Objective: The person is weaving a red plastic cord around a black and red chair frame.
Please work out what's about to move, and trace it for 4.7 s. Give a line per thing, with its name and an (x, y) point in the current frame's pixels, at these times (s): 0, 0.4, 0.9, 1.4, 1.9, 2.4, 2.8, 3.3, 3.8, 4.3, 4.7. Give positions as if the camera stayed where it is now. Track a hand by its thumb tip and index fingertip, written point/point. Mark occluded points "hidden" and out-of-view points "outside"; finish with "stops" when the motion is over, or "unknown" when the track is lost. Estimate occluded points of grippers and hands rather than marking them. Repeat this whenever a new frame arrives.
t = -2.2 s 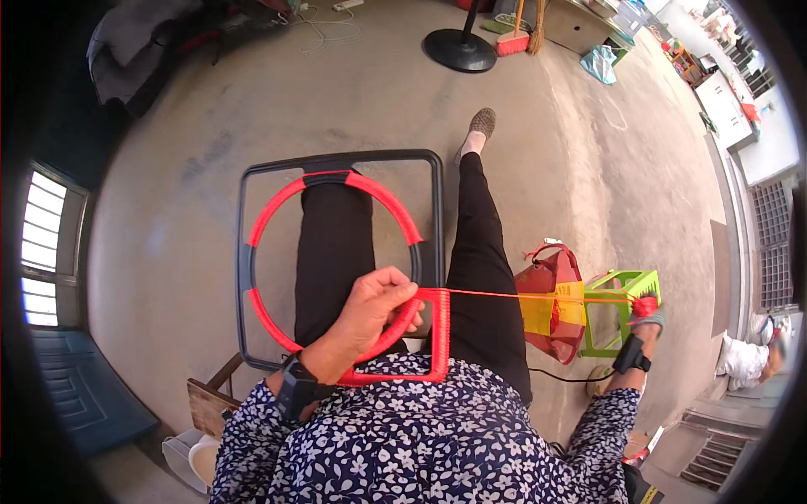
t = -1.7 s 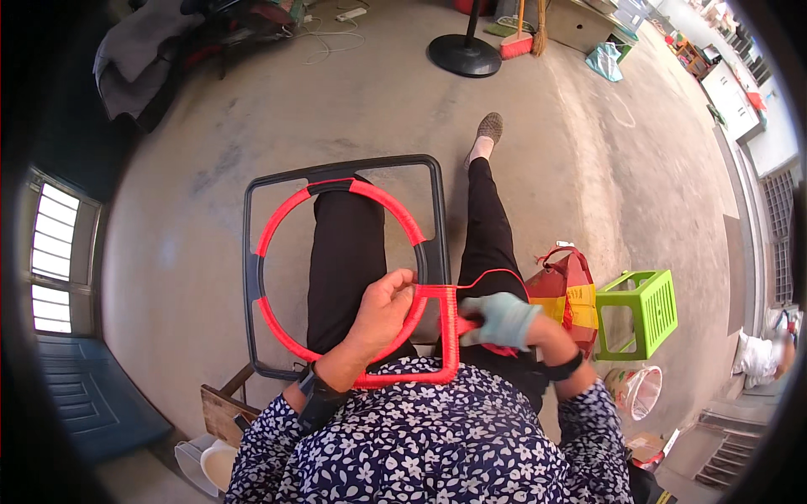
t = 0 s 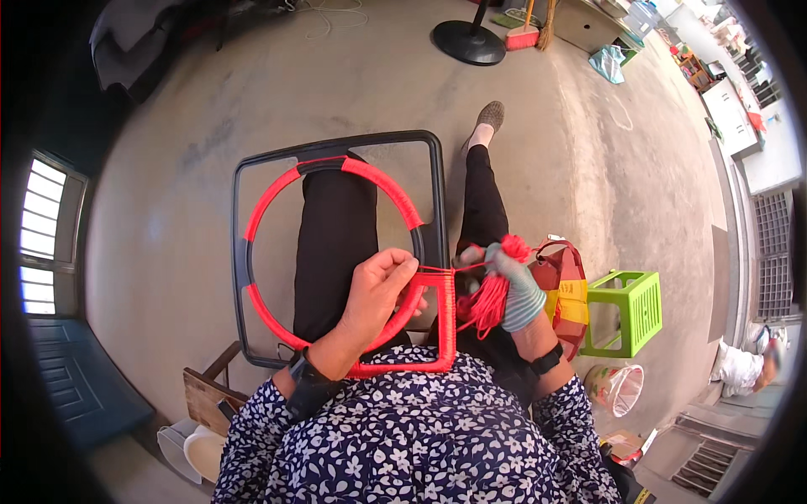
bundle of red plastic cord: (493, 290) (498, 280) (399, 218) (384, 235) (602, 273) (487, 270) (580, 283) (611, 286) (396, 258) (499, 253) (595, 276)
left hand: (410, 261)/(414, 266) (417, 271)/(417, 276) (396, 255)/(400, 235) (405, 260)/(418, 255) (414, 263)/(418, 250) (418, 268)/(419, 263) (415, 265)/(416, 273) (407, 261)/(414, 267) (393, 258)/(395, 242) (402, 264)/(397, 263) (417, 269)/(411, 266)
right hand: (487, 256)/(479, 270) (509, 237)/(496, 255) (446, 256)/(442, 231) (440, 271)/(436, 251) (632, 260)/(617, 239) (465, 260)/(462, 245) (601, 240)/(592, 246) (626, 273)/(620, 260) (453, 240)/(480, 197) (490, 255)/(499, 239) (593, 259)/(594, 259)

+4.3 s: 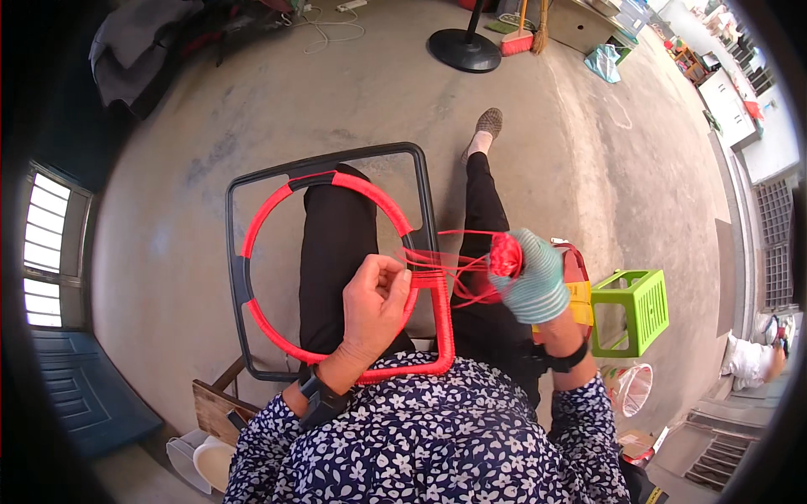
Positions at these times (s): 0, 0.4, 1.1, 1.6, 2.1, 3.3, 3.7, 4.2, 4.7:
bundle of red plastic cord: (499, 260) (598, 279) (493, 283) (478, 291) (482, 301) (455, 245) (617, 271) (492, 287) (590, 289)
left hand: (404, 273)/(399, 272) (420, 278)/(414, 275) (415, 272)/(419, 280) (419, 278)/(422, 284) (425, 289)/(425, 298) (412, 273)/(420, 268) (419, 270)/(426, 268) (420, 274)/(419, 273) (414, 271)/(411, 280)
right hand: (491, 262)/(499, 246) (595, 262)/(597, 262) (513, 239)/(502, 261) (452, 276)/(456, 280) (460, 280)/(460, 286) (475, 260)/(475, 242) (642, 251)/(629, 240) (472, 269)/(472, 281) (611, 253)/(595, 253)

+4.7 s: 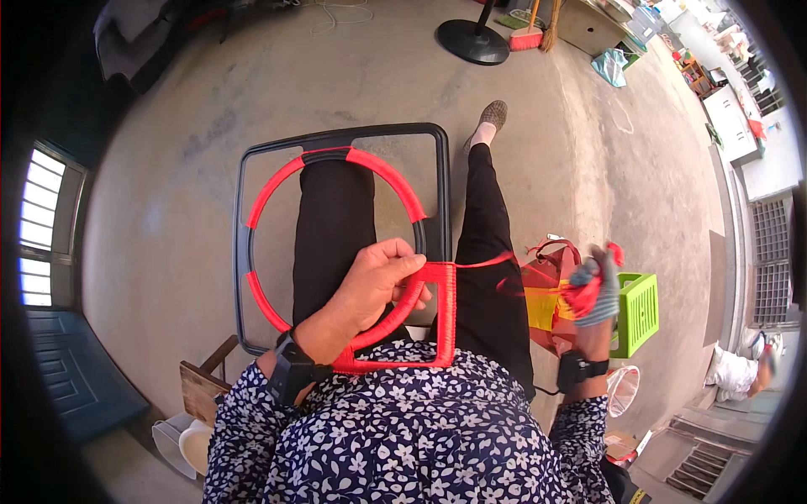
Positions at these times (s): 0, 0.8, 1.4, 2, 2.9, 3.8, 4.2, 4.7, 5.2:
bundle of red plastic cord: (589, 286) (467, 306) (474, 234) (557, 268) (501, 272) (393, 222) (621, 272) (492, 265) (509, 284)
left hand: (418, 257)/(415, 265) (415, 266)/(423, 262) (403, 257)/(397, 237) (418, 255)/(417, 252) (418, 256)/(417, 264) (406, 247)/(419, 243) (413, 247)/(418, 236) (418, 256)/(415, 253) (408, 249)/(415, 256)
right hand: (611, 251)/(595, 250) (430, 292)/(426, 247) (479, 222)/(484, 212) (550, 279)/(556, 271) (511, 230)/(503, 250) (445, 256)/(446, 238) (648, 257)/(634, 244) (470, 255)/(467, 262) (507, 285)/(498, 268)

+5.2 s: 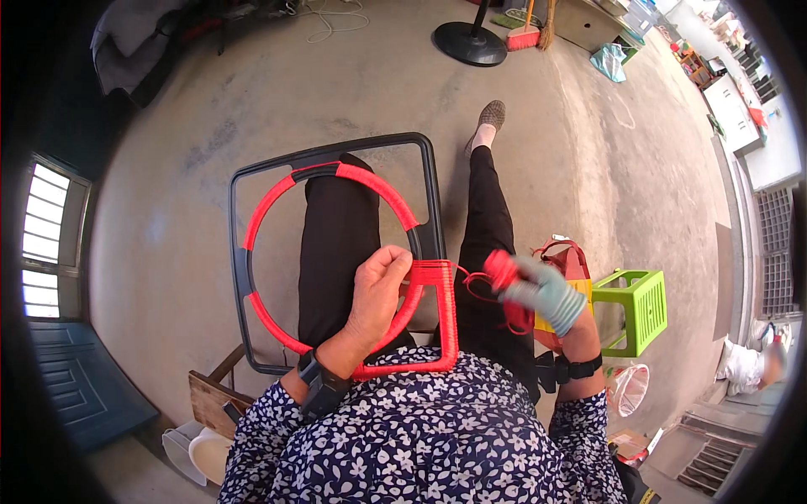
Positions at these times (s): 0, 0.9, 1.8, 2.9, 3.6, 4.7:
bundle of red plastic cord: (508, 287) (453, 253) (490, 279) (611, 236) (388, 221) (478, 248)
left hand: (407, 256)/(414, 262) (397, 258)/(387, 237) (412, 250)/(418, 254) stops
right hand: (506, 289)/(498, 271) (450, 257)/(456, 235) (486, 248)/(485, 258) (619, 215)/(622, 212) (444, 251)/(439, 238) (453, 247)/(458, 254)

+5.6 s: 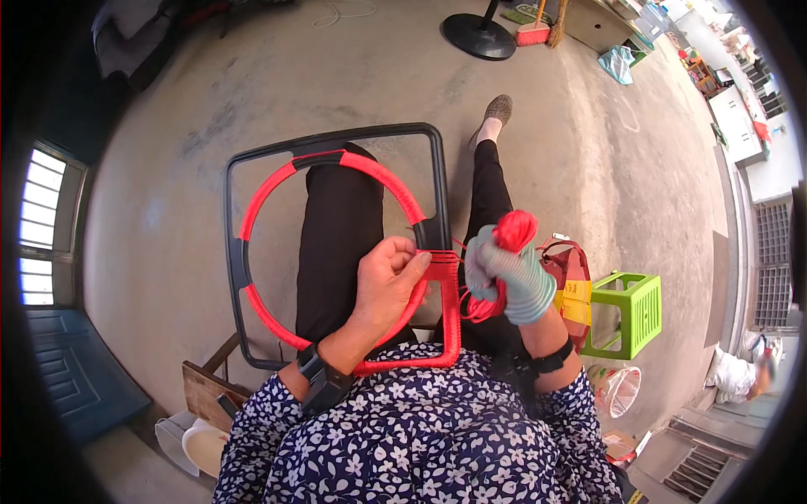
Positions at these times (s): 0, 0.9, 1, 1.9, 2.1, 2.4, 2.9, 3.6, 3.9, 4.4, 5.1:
bundle of red plastic cord: (502, 255) (399, 243) (398, 238) (570, 254) (499, 257) (499, 272) (519, 268) (432, 216) (374, 226) (448, 230) (477, 258)
left hand: (427, 256)/(422, 255) (392, 247)/(399, 234) (386, 244)/(392, 226) (418, 252)/(414, 236) (416, 252)/(415, 239) (411, 244)/(415, 241) (416, 249)/(417, 259) (398, 242)/(406, 228) (400, 251)/(412, 239) (409, 245)/(427, 244) (415, 249)/(420, 242)
right hand: (485, 249)/(482, 263) (452, 239)/(472, 186) (459, 233)/(486, 178) (564, 270)/(571, 271) (484, 243)/(472, 241) (501, 244)/(500, 260) (530, 224)/(526, 246) (470, 222)/(489, 182) (478, 222)/(464, 228) (466, 239)/(470, 220) (467, 230)/(447, 230)

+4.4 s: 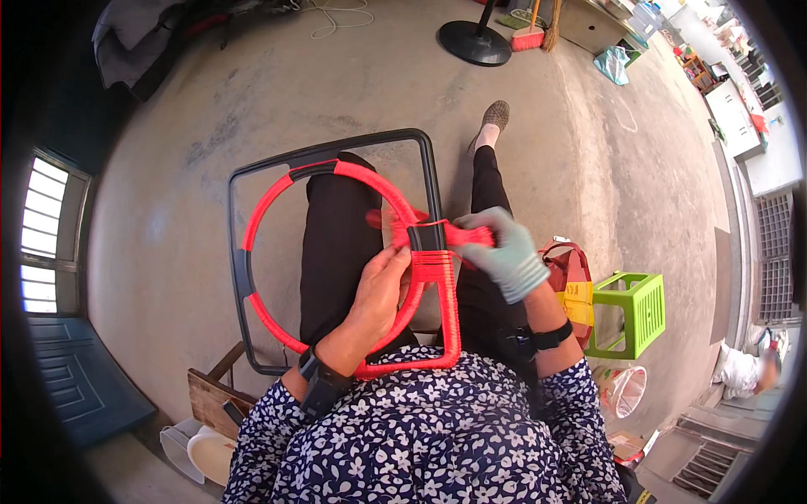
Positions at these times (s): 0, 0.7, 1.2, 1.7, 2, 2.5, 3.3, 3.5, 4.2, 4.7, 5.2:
bundle of red plastic cord: (448, 234) (476, 261) (579, 236) (481, 263) (490, 258) (512, 266) (404, 246) (487, 215) (485, 265) (516, 259) (477, 255)
left hand: (409, 250)/(427, 249) (415, 254)/(420, 247) (415, 255)/(419, 247) (418, 256)/(419, 252) (419, 257)/(419, 252) (416, 252)/(420, 262) (410, 271)/(406, 253) (403, 254)/(391, 236) (411, 248)/(421, 260) (403, 240)/(414, 251) (412, 250)/(415, 260)
right hand: (465, 243)/(469, 224) (466, 235)/(446, 234) (564, 237)/(562, 230) (456, 248)/(461, 266) (467, 235)/(473, 254) (513, 249)/(507, 236) (426, 270)/(412, 220) (504, 208)/(506, 194) (474, 240)/(455, 232) (541, 216)/(532, 234) (450, 244)/(456, 254)

